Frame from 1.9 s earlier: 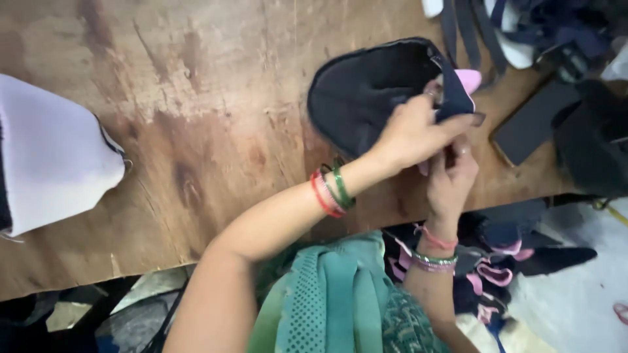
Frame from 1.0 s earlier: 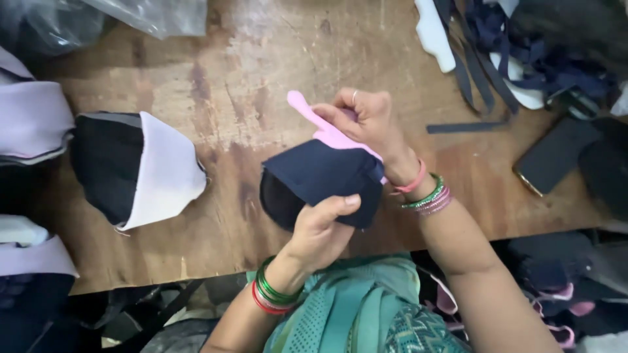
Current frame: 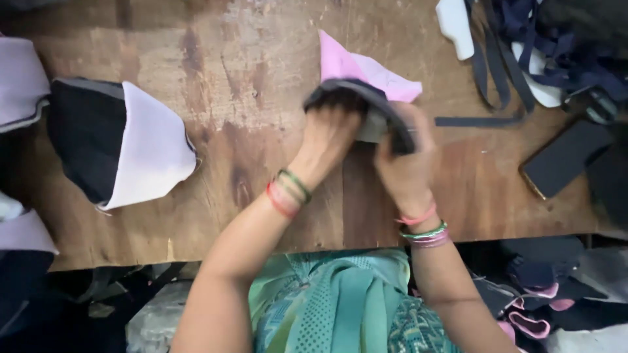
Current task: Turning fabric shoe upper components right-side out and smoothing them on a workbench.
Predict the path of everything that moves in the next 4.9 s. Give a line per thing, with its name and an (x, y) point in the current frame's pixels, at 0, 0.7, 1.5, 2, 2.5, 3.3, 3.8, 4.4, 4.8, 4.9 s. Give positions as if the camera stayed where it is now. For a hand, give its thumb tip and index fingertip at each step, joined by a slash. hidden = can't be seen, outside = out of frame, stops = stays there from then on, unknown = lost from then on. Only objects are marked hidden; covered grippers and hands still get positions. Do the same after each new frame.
navy shoe upper with pink lining: (363, 93) (346, 105) (377, 42) (387, 20) (373, 59) (392, 47) (361, 83) (349, 83) (343, 101) (344, 91)
left hand: (357, 113)/(359, 103) (372, 131)/(360, 97) (372, 97)/(368, 57) (375, 90)/(362, 57) (337, 60)/(363, 45) (361, 99)/(374, 81) (350, 78)/(351, 71) (350, 105)/(348, 89) (311, 110)/(331, 90) (311, 105)/(331, 87)
right hand: (391, 128)/(393, 107) (393, 86)/(396, 86) (377, 84)/(375, 50) (356, 9)/outside (359, 48)/(362, 36) (366, 76)/(366, 61) (332, 127)/(343, 97) (327, 131)/(328, 97) (338, 141)/(341, 104) (338, 144)/(340, 104)

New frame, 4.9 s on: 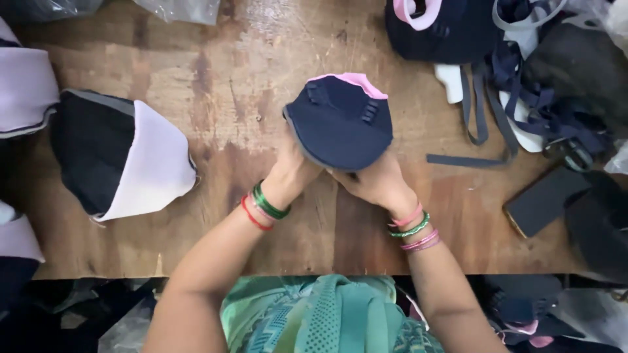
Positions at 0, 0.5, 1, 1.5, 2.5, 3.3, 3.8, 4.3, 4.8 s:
navy shoe upper with pink lining: (341, 121) (355, 123) (339, 118) (355, 102) (390, 84) (377, 87) (372, 109) (370, 120) (368, 121)
left hand: (308, 131)/(328, 116) (339, 169)/(337, 130) (340, 168)/(336, 127) (381, 135)/(382, 114) (356, 128)/(363, 108) (342, 112)/(345, 104) (345, 137)/(350, 122) (350, 172)/(346, 137) (334, 150)/(344, 137)
right hand: (332, 169)/(336, 132) (335, 159)/(339, 123) (320, 146)/(334, 110) (342, 196)/(352, 174) (370, 108)/(371, 96) (338, 87)/(352, 90) (370, 140)/(364, 119) (351, 154)/(351, 133) (351, 165)/(334, 135)

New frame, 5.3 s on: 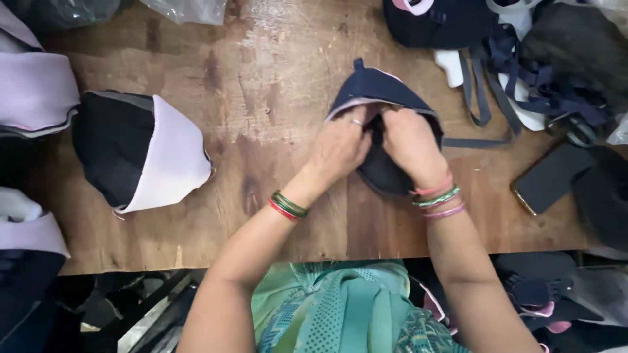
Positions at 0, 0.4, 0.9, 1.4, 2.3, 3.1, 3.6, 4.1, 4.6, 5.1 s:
navy shoe upper with pink lining: (385, 113) (380, 116) (382, 116) (352, 131) (326, 100) (336, 84) (349, 73) (342, 95) (361, 103) (322, 86)
left hand: (370, 139)/(369, 105) (362, 134)/(365, 121) (368, 157)/(360, 126) (333, 172)/(339, 148) (336, 120)/(355, 108) (346, 101)/(348, 90) (347, 92)/(351, 88) (316, 97)/(339, 83) (345, 150)/(363, 122) (276, 112)/(275, 94)
right hand: (387, 123)/(379, 110) (384, 126)/(374, 114) (392, 132)/(375, 111) (366, 117)/(345, 97) (359, 118)/(349, 107) (368, 107)/(357, 91) (377, 92)/(373, 80) (354, 134)/(355, 112) (354, 112)/(358, 93) (329, 121)/(336, 89)

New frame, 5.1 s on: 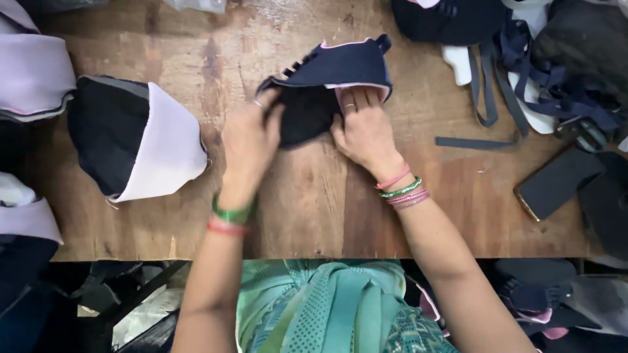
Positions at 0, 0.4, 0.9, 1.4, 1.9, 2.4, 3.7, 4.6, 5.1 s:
navy shoe upper with pink lining: (329, 86) (337, 84) (338, 82) (337, 92) (340, 114) (348, 96) (337, 100) (342, 99) (347, 109)
left hand: (281, 110)/(282, 91) (357, 106)/(358, 104) (345, 93)/(349, 85) (353, 109)/(359, 99) (328, 146)/(345, 131) (329, 156)/(344, 137) (339, 101)/(348, 90) (343, 148)/(344, 114) (355, 173)/(357, 144)
right hand: (334, 121)/(342, 89) (346, 128)/(355, 92) (359, 111)/(358, 104) (372, 110)/(366, 98) (337, 186)/(348, 131) (345, 131)/(347, 121) (362, 111)/(358, 96) (337, 178)/(353, 121) (364, 131)/(365, 105)

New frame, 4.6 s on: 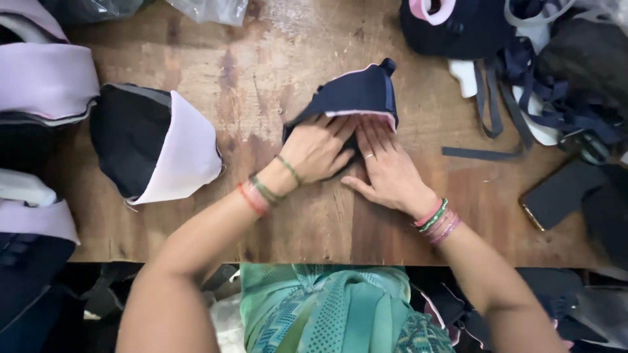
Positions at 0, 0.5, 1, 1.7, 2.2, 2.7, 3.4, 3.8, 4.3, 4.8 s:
navy shoe upper with pink lining: (348, 103) (353, 112) (356, 111) (347, 128) (362, 130) (387, 165) hidden hidden hidden hidden
navy shoe upper with pink lining: (453, 24) (453, 24) (453, 24) (453, 24) (453, 24) (453, 24) (453, 24) outside (378, 98) (373, 112)
left hand: (349, 151)/(350, 118) (360, 175)/(363, 147) (369, 180)/(368, 168) (335, 154)/(341, 130) (315, 157)/(309, 167) (331, 151)/(353, 151) (347, 207)/(349, 178) (344, 178)/(347, 155) (372, 143)/(380, 114) (361, 132)/(370, 118)
right hand: (343, 180)/(359, 124) (369, 134)/(371, 108) (346, 141)/(344, 118) (362, 139)/(354, 114) (355, 138)/(356, 121) (438, 144)/(418, 129) (609, 194)/(617, 184) outside (443, 139)/(446, 132) (392, 129)/(395, 114)

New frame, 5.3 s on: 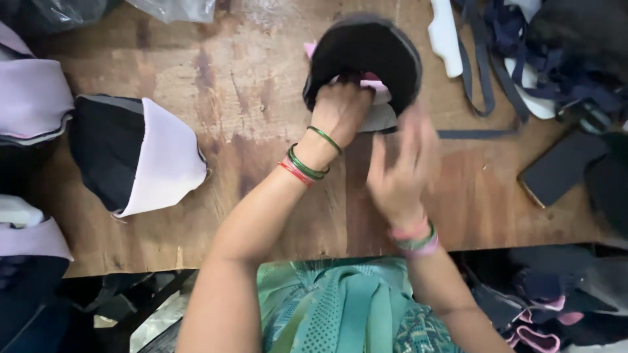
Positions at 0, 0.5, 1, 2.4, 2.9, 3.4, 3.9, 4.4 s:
navy shoe upper with pink lining: (363, 71) (383, 57) (367, 81) (362, 66) (373, 33) (356, 91) (377, 60) (361, 67)
left hand: (359, 96)/(361, 91) (380, 90)/(374, 86) (360, 100)/(360, 101) (365, 125)/(357, 87) (371, 104)/(358, 76) (370, 109)/(359, 78) (369, 131)/(352, 88) (342, 81)/(340, 80)
right hand: (384, 137)/(403, 114) (344, 147)/(343, 125) (346, 150)/(346, 130) (330, 73)/(340, 44) (339, 54)/(341, 45) (351, 86)/(349, 74) (358, 92)/(350, 85) (334, 139)/(341, 118)

